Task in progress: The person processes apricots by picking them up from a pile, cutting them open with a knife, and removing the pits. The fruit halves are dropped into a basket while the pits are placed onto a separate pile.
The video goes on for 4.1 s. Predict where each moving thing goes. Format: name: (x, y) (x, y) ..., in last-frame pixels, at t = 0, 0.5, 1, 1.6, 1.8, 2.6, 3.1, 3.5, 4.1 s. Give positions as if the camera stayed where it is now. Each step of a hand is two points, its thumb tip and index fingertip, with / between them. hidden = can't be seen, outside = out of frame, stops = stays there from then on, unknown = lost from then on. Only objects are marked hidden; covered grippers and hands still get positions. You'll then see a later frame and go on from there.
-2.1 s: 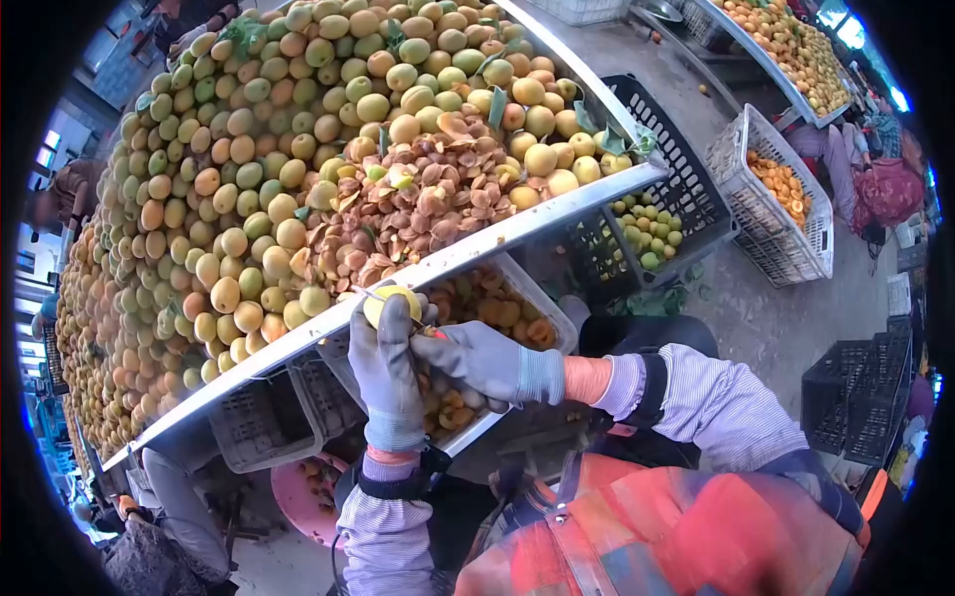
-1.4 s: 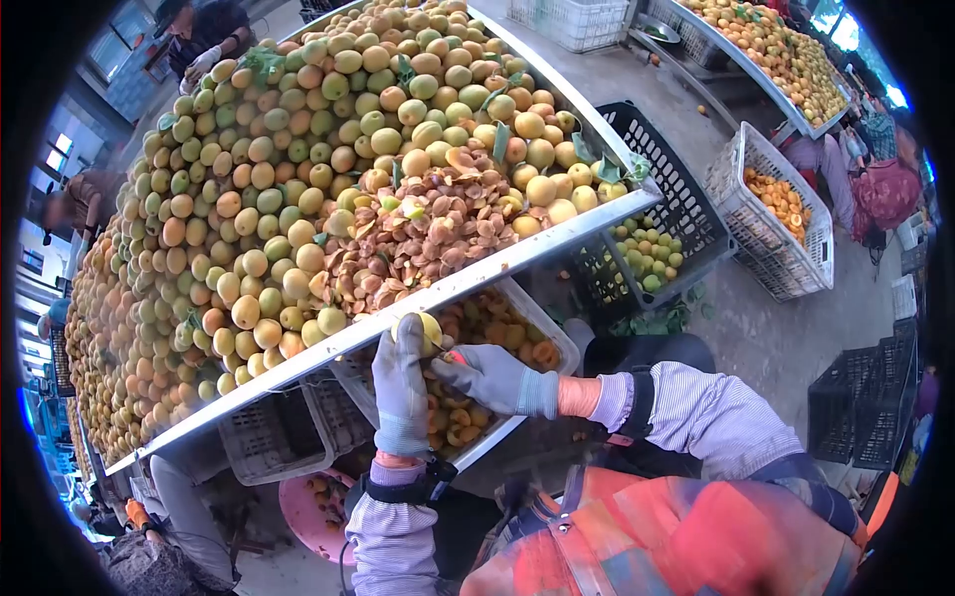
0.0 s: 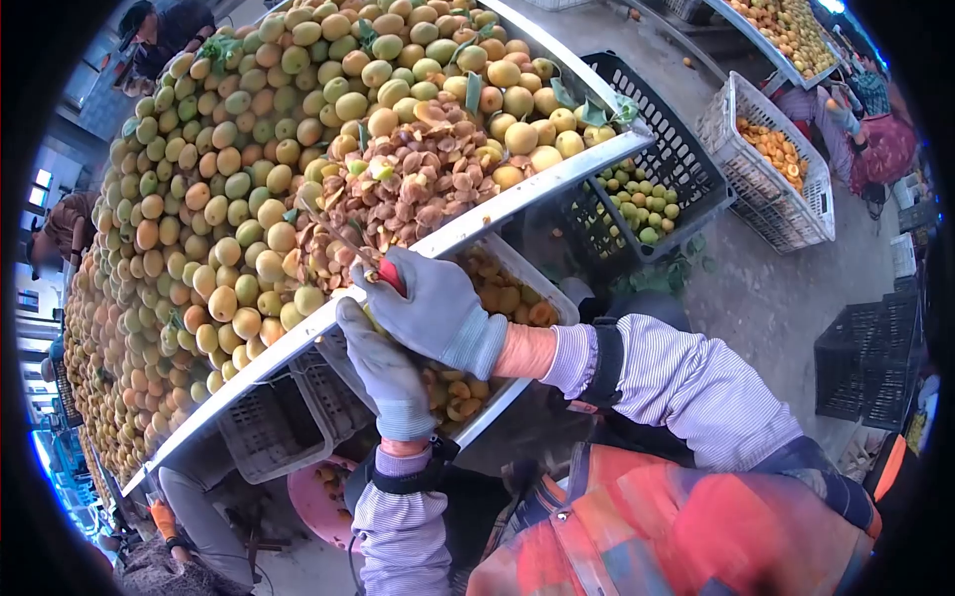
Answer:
red-handled curved knife: (373, 262) (383, 260) (392, 240) (344, 257) (378, 247) (342, 250) (334, 284) (361, 299) (362, 275)
yellow-green apricot: (375, 316) (384, 317) (380, 297) hidden hidden hidden hidden hidden hidden
left hand: (390, 318)/(346, 296) (349, 315)/(345, 288) (389, 300)/(371, 270) (374, 307)/(353, 292) (390, 311)/(367, 280) (392, 310)/(358, 290) (411, 341)/(367, 313) (435, 355)/(409, 323) (423, 321)/(375, 295)
right hand: (360, 281)/(399, 294) (361, 276)/(397, 288) (367, 253)/(387, 273) (343, 284)/(367, 286) (354, 273)/(381, 282) (348, 274)/(365, 285) (360, 306)/(370, 296) (388, 316)/(396, 304) (374, 295)/(391, 290)

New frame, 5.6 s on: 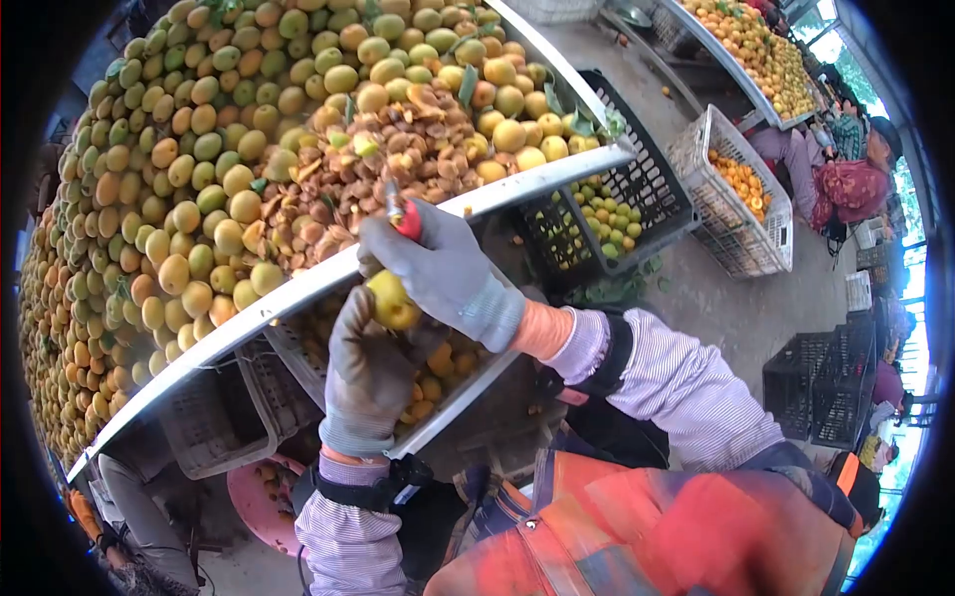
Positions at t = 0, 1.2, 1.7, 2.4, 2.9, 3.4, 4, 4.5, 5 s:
red-handled curved knife: (398, 213) (409, 294) (411, 288) (416, 297) (419, 303) (419, 293) (408, 306) stops
yellow-green apricot: (392, 299) (352, 271) (354, 269) (359, 270) (360, 277) (366, 270) (369, 280) (377, 281) (379, 276)
left hand: (359, 294)/(398, 271) (312, 289)/(354, 250) (316, 285)/(356, 249) (331, 295)/(369, 240) (349, 299)/(353, 235) (369, 286)/(349, 233) (332, 281)/(366, 249) (351, 280)/(391, 257) (365, 269)/(383, 255)
right hand: (369, 227)/(373, 248) (398, 316)/(411, 329) (398, 311)/(416, 340) (398, 319)/(420, 343) (401, 326)/(434, 349) (404, 317)/(431, 339) (392, 325)/(406, 346) (392, 327)/(414, 352) (394, 324)/(413, 353)

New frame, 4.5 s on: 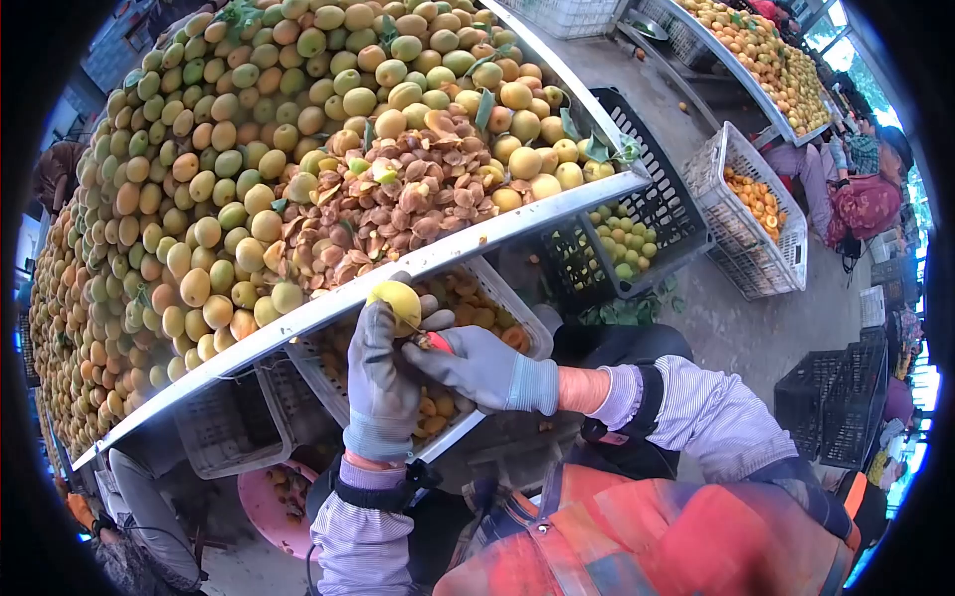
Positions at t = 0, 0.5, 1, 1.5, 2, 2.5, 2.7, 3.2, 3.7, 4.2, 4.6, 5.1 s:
red-handled curved knife: (422, 337) (423, 333) (433, 358) (432, 267) (398, 270) (378, 286) (389, 280) (392, 259) (359, 299) (453, 243) (454, 236) (408, 276)
yellow-green apricot: (394, 308) (396, 304) (349, 308) (434, 336) (387, 319) hidden hidden hidden hidden (445, 308) (452, 307) (404, 323)
left hand: (369, 308)/(408, 284) (383, 299)/(401, 282) (347, 321)/(321, 268) (479, 357)/(402, 284) (383, 319)/(383, 297) (390, 322)/(393, 304) (386, 327)/(397, 321) (399, 329)/(386, 298) (426, 369)/(380, 320) (354, 312)/(407, 313) (408, 327)/(404, 289) (424, 340)/(387, 280)
right hand: (408, 352)/(428, 375) (410, 349)/(427, 376) (422, 377)/(455, 382) (428, 330)/(402, 284) (380, 288)/(394, 295) (377, 304)/(397, 304) (375, 300)/(396, 300) (379, 281)/(400, 289) (371, 325)/(385, 313) (426, 250)/(417, 291) (443, 277)/(419, 274) (392, 305)/(408, 307)

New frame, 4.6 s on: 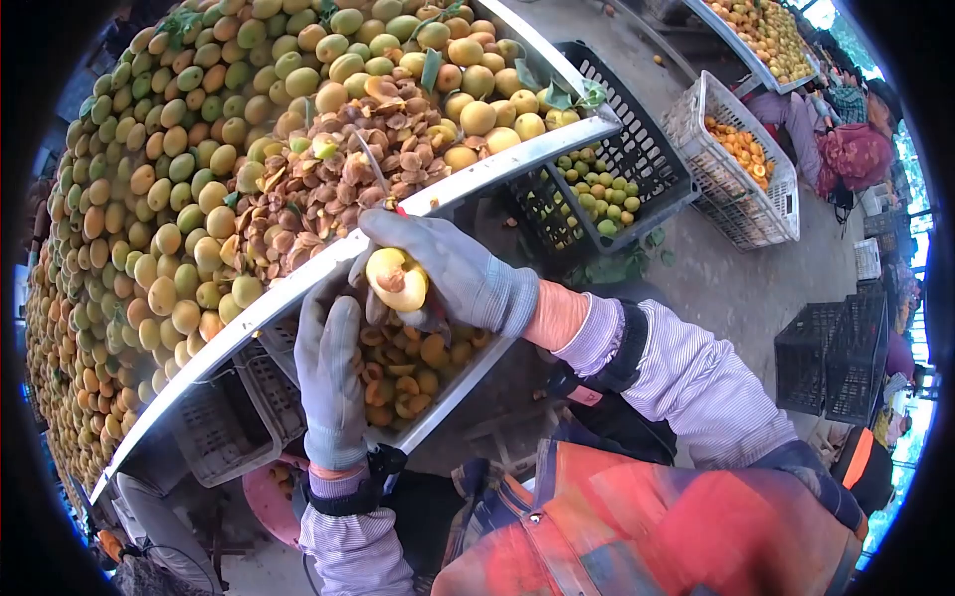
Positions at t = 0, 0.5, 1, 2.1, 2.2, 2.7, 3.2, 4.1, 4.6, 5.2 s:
red-handled curved knife: (391, 201) (350, 251) (380, 238) (381, 248) (389, 245) (441, 165) (428, 160) (456, 171) (456, 156) (447, 164)
yellow-green apricot: (397, 279) (352, 303) (374, 290) (371, 293) (367, 294) (391, 305) (420, 318) (428, 314) (418, 310) (411, 310)
left hand: (352, 307)/(350, 266) (375, 318)/(334, 259) (392, 319)/(349, 250) (387, 313)/(357, 250) (375, 318)/(356, 252) (422, 330)/(378, 253) (451, 337)/(407, 282) (450, 326)/(412, 278) (442, 321)/(400, 273) (444, 311)/(406, 274)
right hand: (379, 246)/(362, 248) (333, 284)/(356, 285) (355, 273)/(373, 268) (369, 287)/(382, 254) (366, 278)/(380, 256) (424, 121)/(373, 181) (353, 166)/(347, 241) (422, 151)/(406, 199) (417, 144)/(398, 192) (409, 146)/(411, 194)

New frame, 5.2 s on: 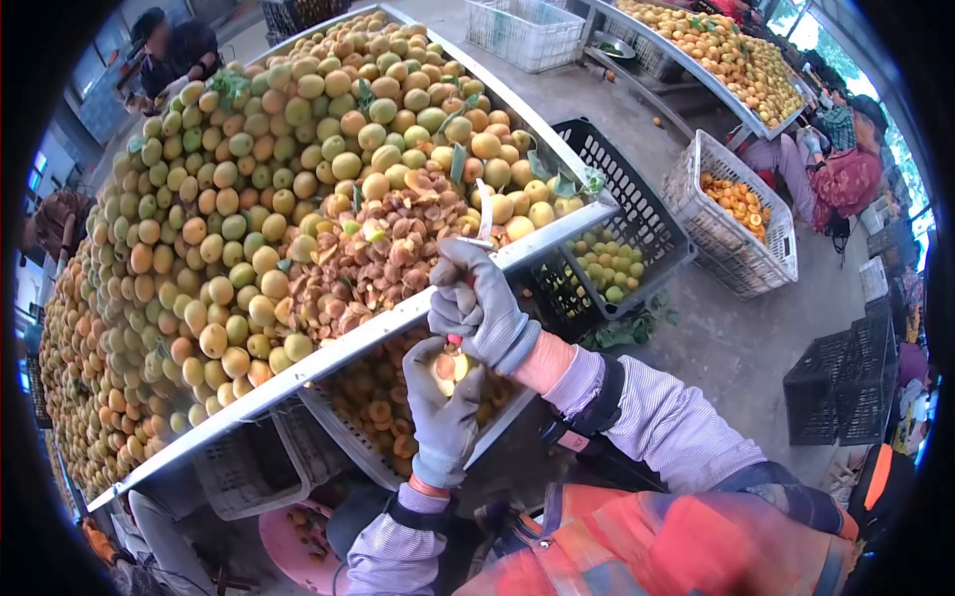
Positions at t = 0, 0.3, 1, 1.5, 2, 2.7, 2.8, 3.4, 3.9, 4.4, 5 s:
red-handled curved knife: (479, 256) (461, 242) (461, 248) (490, 211) (423, 298) (412, 312) (414, 311) (395, 339) (400, 350) (425, 315) (426, 303)
yellow-green apricot: (449, 370) (426, 361) (426, 362) (407, 354) (407, 349) (390, 352) (390, 357) (362, 367) (375, 369) (381, 357) hidden
left hand: (476, 371)/(445, 341) (436, 358)/(431, 338) (441, 362)/(430, 337) (405, 358)/(400, 328) (420, 362)/(378, 311) (405, 365)/(379, 321) (398, 361)/(369, 321) (371, 357)/(379, 341) (362, 357)/(364, 342) (395, 357)/(385, 332) (287, 347)/(274, 328)
right hand: (449, 241)/(452, 280) (429, 234)/(431, 277) (430, 232)/(432, 265) (458, 193)/(436, 241) (406, 317)/(391, 321) (395, 338)/(401, 330) (400, 335)/(410, 321) (382, 365)/(397, 347) (392, 376)/(395, 352) (412, 353)/(407, 338) (400, 325)/(410, 336)

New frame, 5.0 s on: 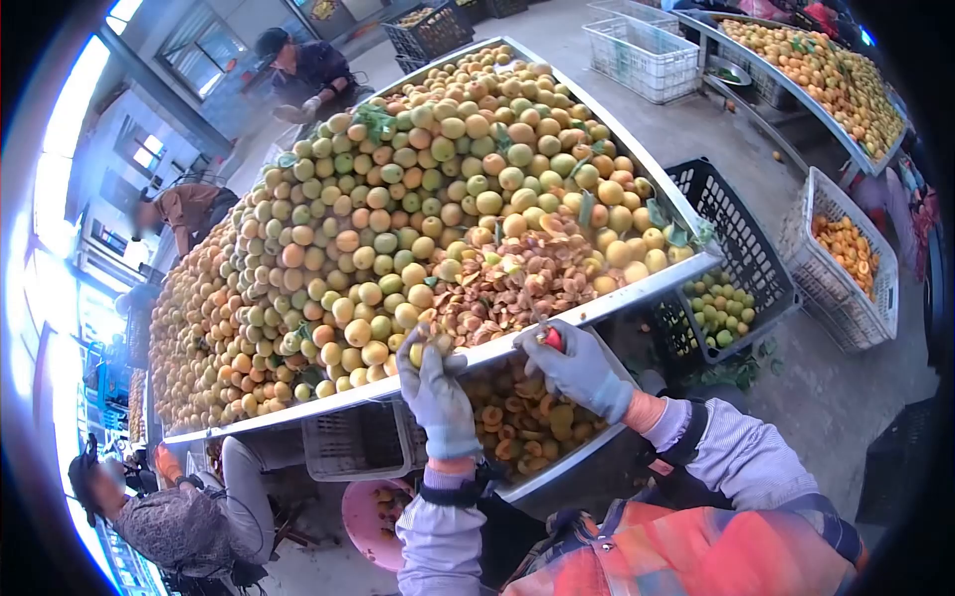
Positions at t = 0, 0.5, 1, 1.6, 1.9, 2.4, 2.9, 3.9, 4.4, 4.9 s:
red-handled curved knife: (546, 331) (529, 358) (517, 361) (542, 349) (534, 353) (537, 350) (526, 372) (530, 351) (524, 371) (522, 376)
orange-yellow apricot: (358, 332) (357, 330) (358, 334) (514, 365) (515, 367) (512, 366) (508, 383) (484, 369) (489, 353) (490, 353)
left hand: (429, 348)/(420, 332) (371, 321)/(341, 308) (369, 340)/(345, 318) (534, 378)/(513, 338) (529, 383)/(511, 331) (525, 381)/(507, 333) (505, 374)/(508, 356) (455, 356)/(492, 342) (463, 356)/(479, 328) (470, 361)/(481, 327)
right hand: (524, 345)/(530, 354) (528, 376)/(538, 373) (516, 381)/(516, 387) (537, 355)/(534, 389) (531, 363)/(542, 401) (533, 354)/(545, 391) (520, 383)/(528, 404) (547, 344)/(538, 403) (522, 392)/(513, 393) (516, 391)/(515, 400)

